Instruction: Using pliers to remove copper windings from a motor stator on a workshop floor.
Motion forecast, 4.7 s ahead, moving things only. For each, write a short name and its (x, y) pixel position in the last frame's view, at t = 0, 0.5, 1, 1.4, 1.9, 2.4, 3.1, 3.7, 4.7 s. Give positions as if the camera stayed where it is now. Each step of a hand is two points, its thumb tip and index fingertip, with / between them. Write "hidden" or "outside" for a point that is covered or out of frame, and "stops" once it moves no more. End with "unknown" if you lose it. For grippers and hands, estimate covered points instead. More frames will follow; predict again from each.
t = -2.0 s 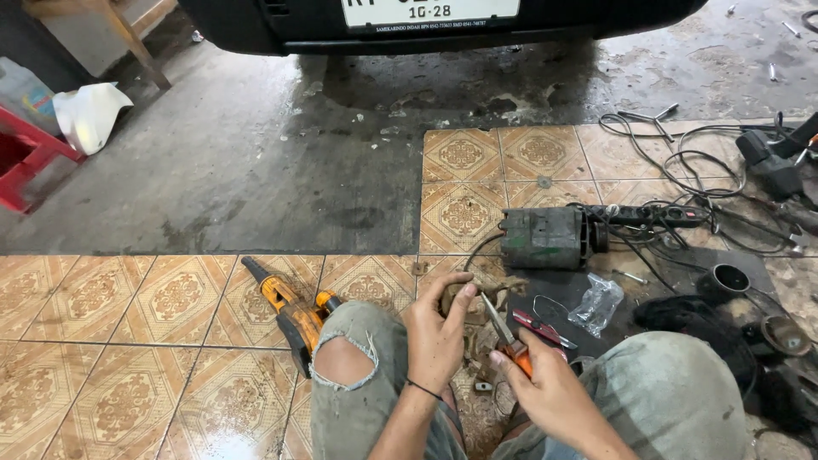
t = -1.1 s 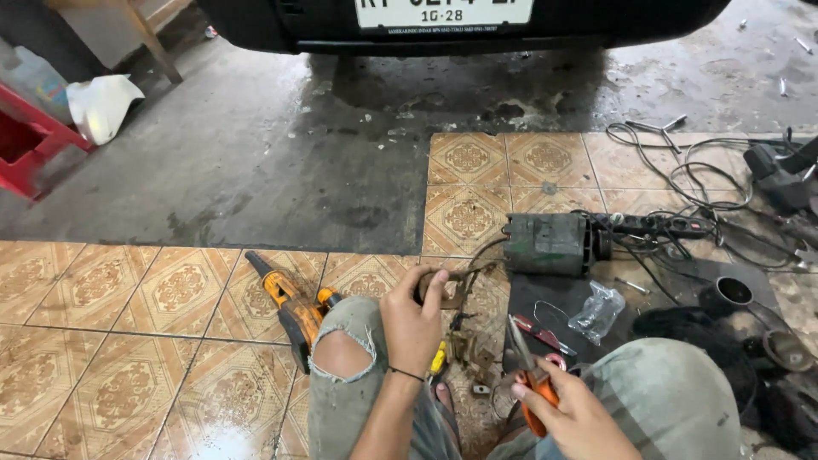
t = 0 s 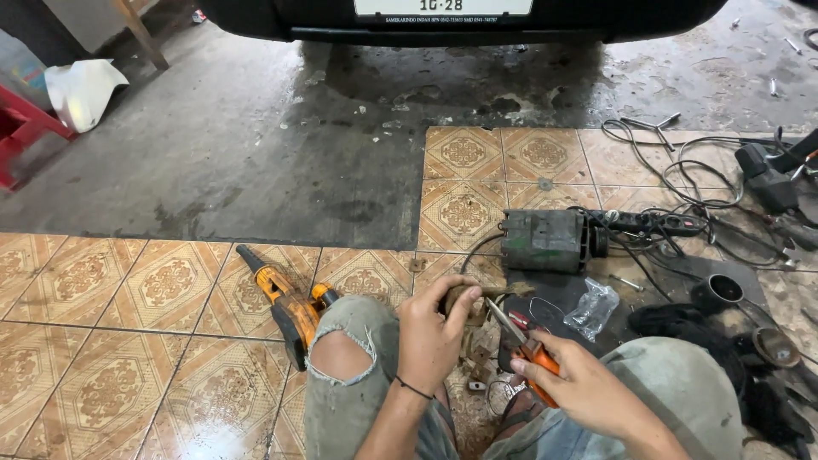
orange-handled needle-nose pliers: (532, 353) (534, 359) (526, 360) (525, 365) (528, 367) (539, 354) (552, 366) (546, 370) (555, 381)
rusty metal part with linkage: (465, 300) (461, 294) (458, 298) (465, 309) (467, 311) (487, 294) (475, 294) (485, 308) (510, 335)
left hand: (475, 293)/(474, 285) (468, 291)/(466, 278) (459, 287)/(460, 284) (471, 298)/(469, 292) (472, 310)/(470, 295) (492, 286)/(486, 279) (453, 285)/(463, 283) (462, 291)/(472, 288) (493, 316)/(501, 323)
right hand: (517, 364)/(514, 367) (510, 371)/(510, 366) (510, 371)/(507, 363) (511, 380)/(505, 369) (507, 377)/(514, 387) (516, 361)/(511, 347) (537, 382)/(529, 357) (528, 384)/(523, 362) (535, 379)/(539, 339)

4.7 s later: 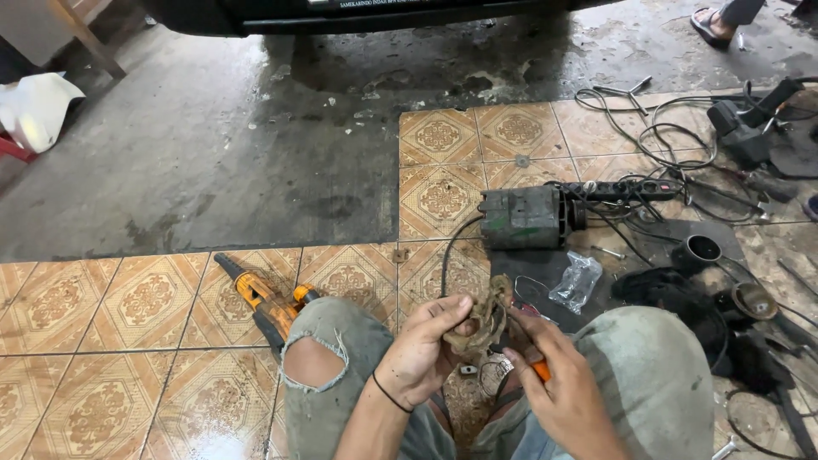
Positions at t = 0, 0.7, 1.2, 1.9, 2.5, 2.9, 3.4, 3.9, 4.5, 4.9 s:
orange-handled needle-nose pliers: (532, 359) (537, 344) (509, 350) (499, 357) (491, 354) (494, 353) (499, 351) (514, 347) (524, 342) (528, 342)
rusty metal part with linkage: (483, 319) (499, 311) (479, 313) (471, 317) (461, 320) (461, 321) (459, 315) (472, 317) (482, 309) (485, 308)
left hand: (464, 302)/(473, 308) (476, 301)/(494, 308) (474, 318)/(458, 321) (457, 300)/(441, 328) (429, 278)/(441, 325) (432, 279)/(449, 321) (427, 276)/(442, 304) (466, 295)/(469, 315) (489, 321)/(486, 292) (489, 322)/(490, 296)
right hand: (512, 360)/(514, 319) (519, 350)/(517, 326) (478, 351)/(475, 337) (469, 360)/(460, 341) (474, 356)/(466, 333) (477, 356)/(470, 335) (490, 370)/(474, 324) (497, 358)/(489, 346) (498, 338)/(492, 332) (498, 331)/(491, 331)

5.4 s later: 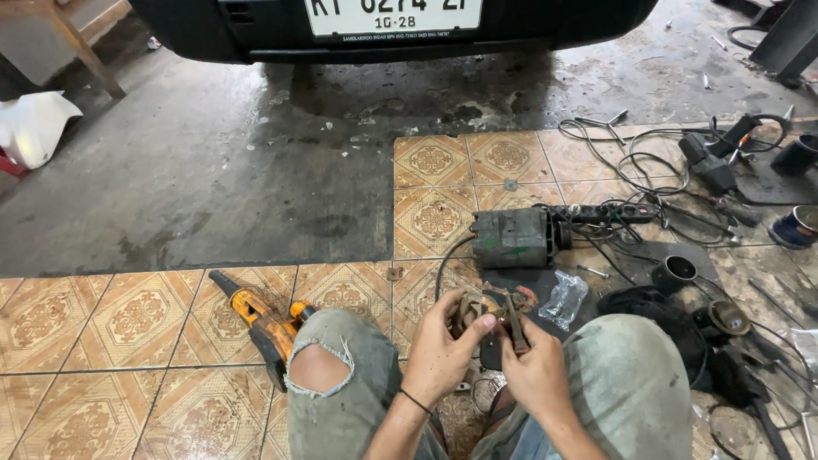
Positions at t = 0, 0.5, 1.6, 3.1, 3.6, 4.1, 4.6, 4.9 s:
orange-handled needle-nose pliers: (519, 342) (523, 336) (503, 358) (504, 360) (491, 367) (494, 364) (498, 362) (501, 363)
rusty metal part with linkage: (478, 310) (492, 302) (461, 297) (473, 311) (456, 333) (461, 315) (470, 318) (464, 309)
left hand: (489, 322)/(469, 296) (496, 315)/(472, 288) (457, 302)/(455, 293) (462, 304)/(464, 306) (434, 303)/(443, 311) (458, 318)/(457, 304) (452, 306)/(461, 308) (461, 305)/(457, 302)
right hand: (503, 339)/(498, 331) (508, 331)/(507, 323) (493, 366)/(483, 344) (480, 358)/(477, 370) (467, 366)/(466, 354) (471, 358)/(468, 358) (482, 364)/(476, 341) (477, 357)/(473, 354)

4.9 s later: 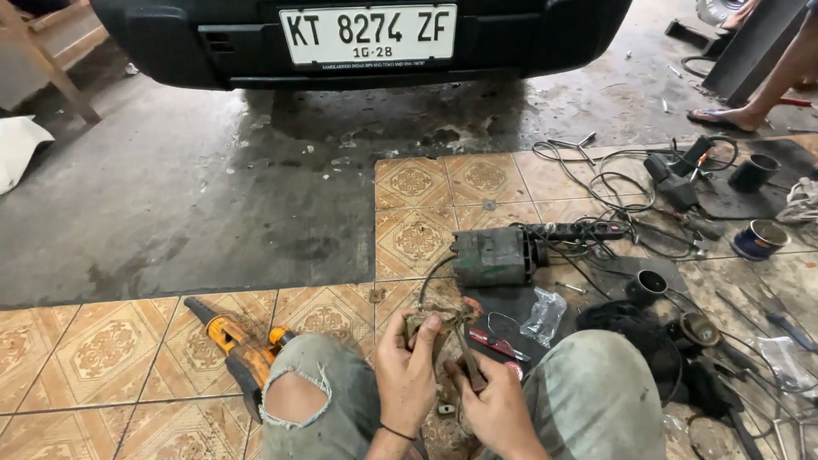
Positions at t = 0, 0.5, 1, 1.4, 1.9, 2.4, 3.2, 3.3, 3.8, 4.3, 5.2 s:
rusty metal part with linkage: (438, 326) (435, 339) (439, 329) (444, 335) (445, 336) (445, 343) (436, 331) (436, 329) (440, 334) (440, 336) (447, 338)
left hand: (434, 321)/(432, 319) (426, 320)/(436, 327) (442, 325)/(435, 333) (451, 338)/(435, 329) (452, 337)/(435, 332) (433, 325)/(438, 332) (436, 327)/(428, 330) (437, 328)/(427, 324) (448, 339)/(431, 334) (448, 340)/(431, 332) (458, 351)/(439, 346)
right hand: (453, 373)/(449, 370) (447, 380)/(437, 378) (455, 383)/(441, 371) (456, 382)/(444, 383) (467, 381)/(456, 359) (448, 384)/(443, 384) (451, 394)/(445, 370) (452, 396)/(447, 379) (449, 396)/(441, 379) (453, 394)/(440, 378) (460, 391)/(448, 383)

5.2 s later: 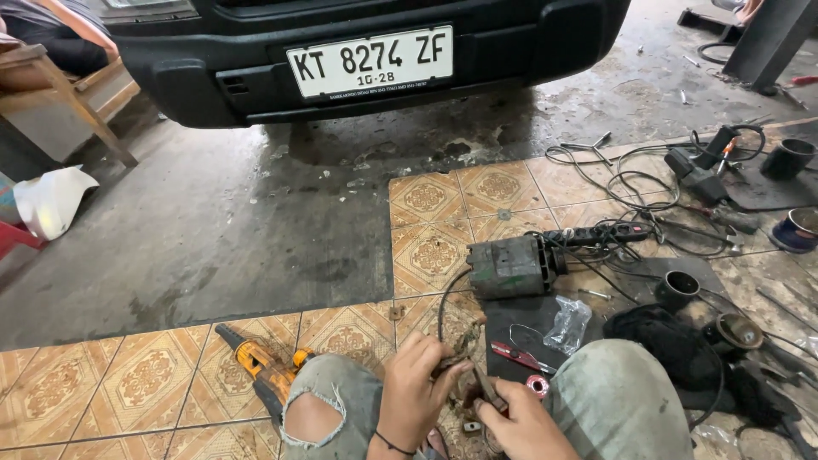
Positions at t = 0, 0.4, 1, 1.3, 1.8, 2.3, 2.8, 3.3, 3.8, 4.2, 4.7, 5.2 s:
orange-handled needle-nose pliers: (492, 395) (493, 396) (496, 396) (501, 394) (498, 399) (496, 395) (496, 386) (496, 384) (493, 394) (512, 379) (507, 377) (501, 380)
rusty metal part with linkage: (460, 354) (466, 361) (472, 362) (474, 362) (465, 356) (454, 356) (455, 350) (459, 351) (465, 359) (471, 341) (476, 343) (474, 350)
left hand: (472, 367)/(453, 362) (474, 374)/(457, 368) (476, 375)/(466, 367) (489, 376)/(469, 376) (440, 342)/(443, 359) (438, 336)/(439, 347) (459, 343)/(450, 360) (466, 350)/(458, 361) (434, 333)/(448, 348) (495, 368)/(443, 309) (474, 354)/(465, 322) (474, 350)/(471, 358)
right hand: (482, 408)/(470, 400) (485, 409)/(469, 403) (487, 404)/(470, 394) (484, 396)/(476, 389) (481, 401)/(476, 383) (476, 402)/(473, 388) (483, 393)/(481, 376) (481, 385)/(484, 382) (470, 394)/(463, 390) (494, 375)/(490, 395) (491, 380)/(482, 381) (483, 384)/(476, 386)

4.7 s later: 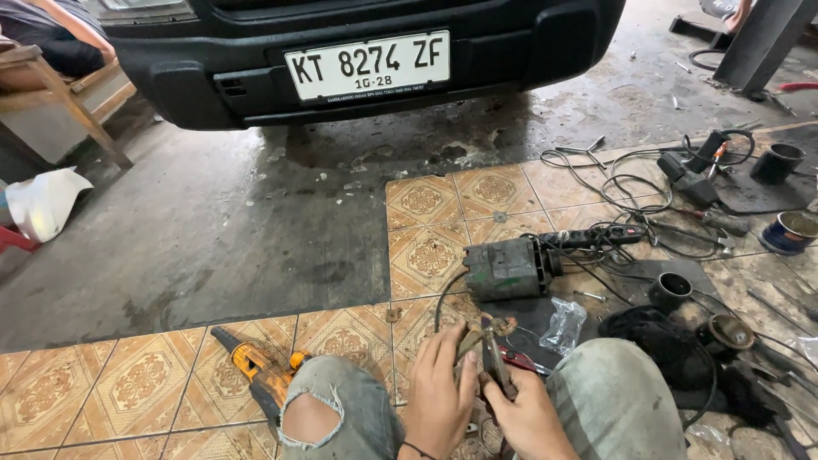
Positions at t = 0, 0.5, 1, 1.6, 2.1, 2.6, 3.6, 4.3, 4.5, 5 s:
orange-handled needle-nose pliers: (504, 381) (498, 384) (497, 387) (490, 398) (486, 401) (494, 391) (495, 389) (489, 396) stops
rusty metal part with linkage: (473, 346) (470, 353) (462, 357) (451, 361) (454, 347) (465, 351) (457, 341) (465, 347) stops
left hand: (470, 357)/(462, 325) (471, 353)/(467, 361) (460, 347)/(458, 363) (427, 334)/(437, 351) (447, 342)/(447, 356) (460, 353)/(463, 349) (456, 359)/(436, 314) (458, 368)/(448, 324) (459, 365)/(452, 324) (457, 361)/(459, 326)
right hand: (488, 384)/(479, 385) (480, 387)/(472, 390) (486, 394)/(483, 396) (475, 404)/(472, 405) (477, 410)/(473, 396) (486, 401)/(488, 401) (492, 408)/(486, 368) (486, 411)/(469, 405) (480, 407)/(472, 410) (478, 402)/(479, 399)

